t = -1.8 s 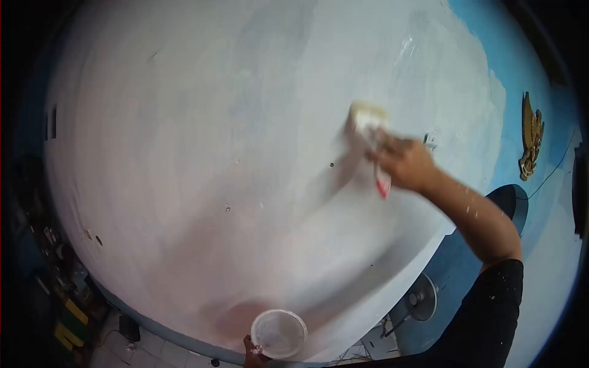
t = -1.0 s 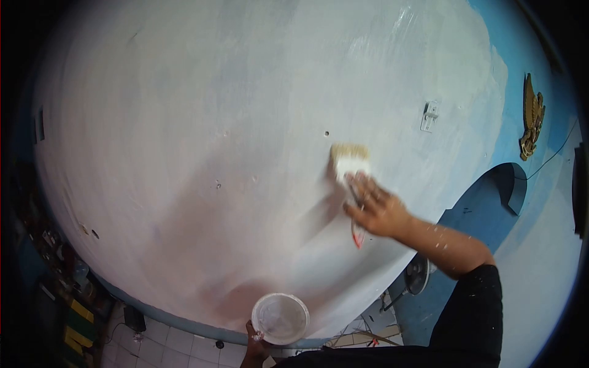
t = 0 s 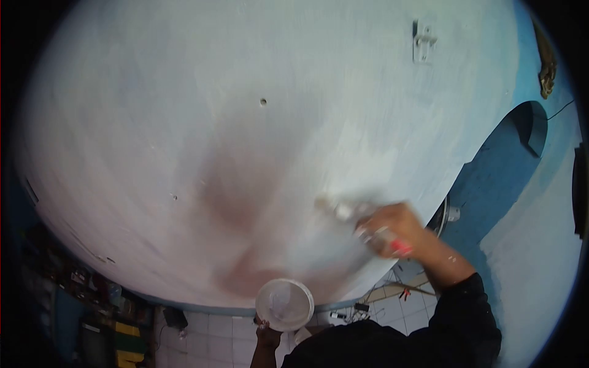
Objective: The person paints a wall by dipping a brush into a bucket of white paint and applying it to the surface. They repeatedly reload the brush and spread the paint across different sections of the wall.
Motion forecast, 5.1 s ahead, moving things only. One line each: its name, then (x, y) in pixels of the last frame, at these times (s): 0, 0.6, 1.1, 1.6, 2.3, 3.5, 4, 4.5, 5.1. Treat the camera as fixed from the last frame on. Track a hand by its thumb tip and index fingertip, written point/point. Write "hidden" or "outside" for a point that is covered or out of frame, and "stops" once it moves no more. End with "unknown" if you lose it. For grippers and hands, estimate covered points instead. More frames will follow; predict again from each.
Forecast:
wide paintbrush with red-tipped handle: (350, 215) (347, 269) (357, 237) (383, 229) (417, 223) (323, 303) (324, 303) (321, 303) (335, 292)
small white plastic paint bucket: (284, 305) (270, 315) (273, 307) (283, 299) (301, 296) (331, 296) (332, 305) (332, 297) (340, 293)
left hand: (270, 322)/(262, 306) (254, 335)/(254, 320) (257, 329)/(256, 313) (266, 321)/(265, 305) (282, 315)/(283, 299) (320, 314)/(291, 292) (321, 320)/(292, 300) (319, 315)/(292, 288) (328, 311)/(293, 285)
right hand: (370, 238)/(363, 232) (351, 278)/(348, 275) (364, 259)/(365, 262) (392, 250)/(395, 249) (419, 238)/(423, 228) (328, 311)/(317, 303) (327, 306)/(330, 302) (326, 315)/(315, 308) (341, 299)/(337, 288)

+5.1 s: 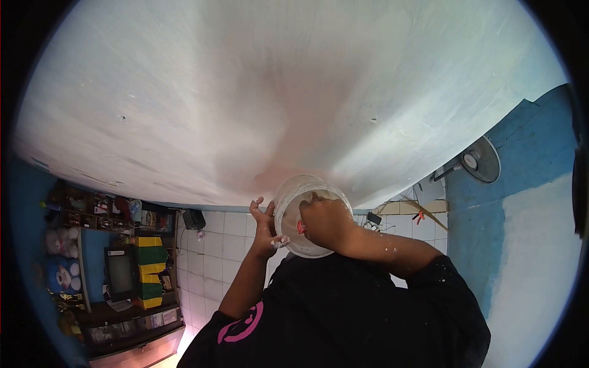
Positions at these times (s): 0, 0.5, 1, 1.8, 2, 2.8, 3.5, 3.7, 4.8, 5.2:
wide paintbrush with red-tipped handle: (306, 213) (336, 215) (439, 161) (409, 146) (389, 171) (449, 174) (451, 154) (420, 166) (458, 154) (428, 187)
small white plastic paint bucket: (312, 216) (306, 219) (297, 218) (299, 218) (299, 221) (293, 217) (303, 204) stops
left hand: (288, 238)/(262, 197) (285, 236)/(262, 207) (274, 236)/(258, 210) (276, 236)/(261, 206) (275, 238)/(262, 208) (263, 234)/(267, 215) (271, 218)/(281, 200) stops
right hand: (311, 225)/(310, 208) (353, 225)/(350, 209) (445, 194)/(464, 183) (417, 168)/(420, 160) (391, 184)/(395, 176) (456, 192)/(458, 179) (449, 178)/(457, 167) (417, 184)/(423, 172) (461, 170)/(464, 160) (439, 195)/(440, 190)

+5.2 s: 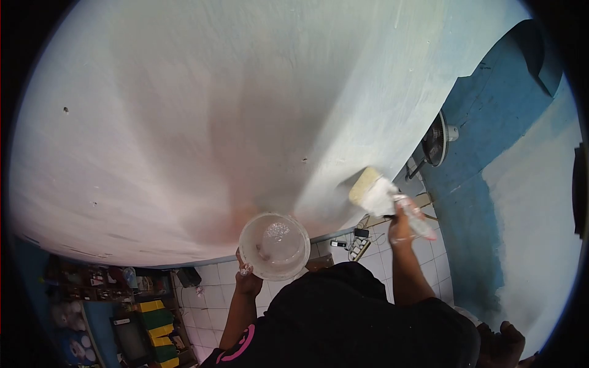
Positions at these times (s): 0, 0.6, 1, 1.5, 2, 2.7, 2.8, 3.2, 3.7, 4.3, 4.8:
wide paintbrush with red-tipped handle: (384, 200) (394, 199) (430, 165) (374, 206) (390, 186) (405, 172) (391, 174) (359, 214) (351, 203) (302, 222) (250, 277)
small white plastic paint bucket: (274, 246) (273, 249) (271, 249) (271, 248) (272, 249) (274, 253) (273, 253) (270, 255) (265, 256) (257, 267) (255, 271)
left hand: (246, 265)/(253, 247) (245, 270)/(252, 251) (245, 271)/(251, 252) (245, 269)/(249, 250) (244, 272)/(249, 254) (249, 275)/(247, 255) (248, 275)/(249, 257) (248, 278)/(239, 256) (246, 280)/(233, 257) (243, 291)/(229, 275) (245, 296)/(226, 280)
right hand: (398, 204)/(398, 198) (406, 202)/(407, 192) (448, 177)/(446, 156) (379, 207)/(378, 197) (395, 194)/(393, 182) (413, 191)/(406, 178) (396, 197)/(391, 184) (357, 223)/(357, 219) (352, 215)/(347, 209) (306, 226)/(303, 225) (249, 275)/(250, 274)

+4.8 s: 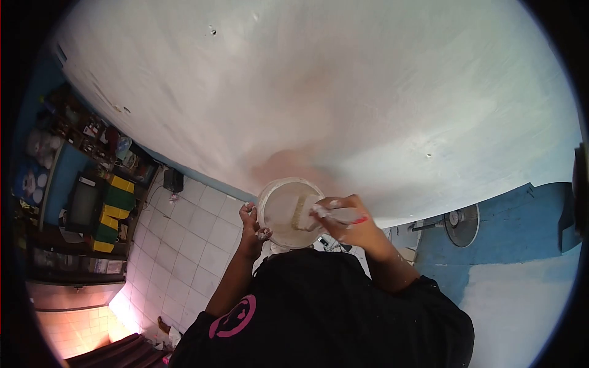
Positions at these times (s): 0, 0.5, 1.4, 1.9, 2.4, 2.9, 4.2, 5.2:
wide paintbrush with red-tipped handle: (318, 214) (310, 220) (311, 226) (312, 226) (305, 222) (294, 235) (297, 312) (237, 292)
small white plastic paint bucket: (292, 213) (294, 216) (304, 225) (307, 224) (300, 220) (288, 227) (291, 305) (239, 283)
left hand: (269, 231)/(252, 204) (274, 233)/(255, 206) (291, 239)/(273, 218) (297, 233)/(284, 222) (292, 231)/(277, 221) (277, 233)/(271, 226) (288, 315)/(274, 308) (234, 293)/(224, 281)
right hand: (320, 212)/(319, 212) (309, 226)/(307, 217) (311, 233)/(311, 228) (312, 232)/(313, 227) (306, 227)/(305, 221) (299, 240)/(296, 235) (299, 317)/(299, 311) (237, 295)/(240, 290)

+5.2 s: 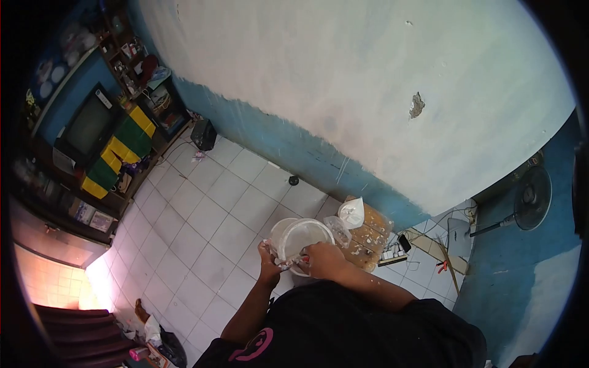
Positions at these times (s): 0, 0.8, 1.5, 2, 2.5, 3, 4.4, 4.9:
wide paintbrush with red-tipped handle: (303, 259) (265, 131) (234, 96) (271, 70) (293, 101) (298, 44) (284, 23) (238, 81)
small white plastic paint bucket: (303, 246) (252, 150) (237, 115) (234, 118) (229, 106) (232, 107) (214, 110) (204, 108)
left hand: (292, 263)/(269, 239) (236, 158)/(227, 151) (222, 116)/(221, 113) (218, 119)/(219, 117) (211, 105)/(220, 110) (214, 107)/(222, 111) (198, 113)/(202, 113) (188, 114)/(188, 108)
right hand: (302, 264)/(308, 257) (280, 132)/(276, 133) (238, 113)/(231, 111) (268, 78)/(262, 87) (290, 105)/(285, 108) (292, 51)/(290, 62) (281, 32)/(276, 42) (239, 87)/(235, 96)

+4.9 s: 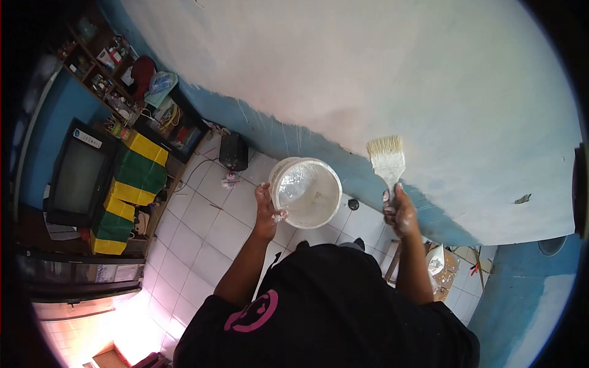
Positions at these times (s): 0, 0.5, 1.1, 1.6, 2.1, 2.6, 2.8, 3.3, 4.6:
wide paintbrush with red-tipped handle: (389, 168) (314, 211) (351, 202) (380, 195) (443, 170) (453, 150) (455, 125) (485, 85) (484, 90)
small white plastic paint bucket: (306, 192) (311, 199) (315, 196) (321, 182) (378, 164) (380, 152) (362, 145) (329, 136) (387, 192)
left hand: (284, 210)/(266, 182) (297, 224)/(274, 180) (308, 222)/(276, 181) (302, 193)/(287, 181) (364, 171)/(348, 165) (364, 156)/(348, 145) (345, 150)/(332, 139) (308, 137)/(304, 126) (377, 211)/(354, 193)
right hand: (398, 186)/(389, 200) (329, 222)/(326, 209) (320, 218)/(321, 213) (399, 214)/(388, 213) (448, 190)/(443, 183) (457, 206)/(454, 163) (455, 196)/(457, 136) (480, 102)/(481, 97) (478, 116)/(478, 91)

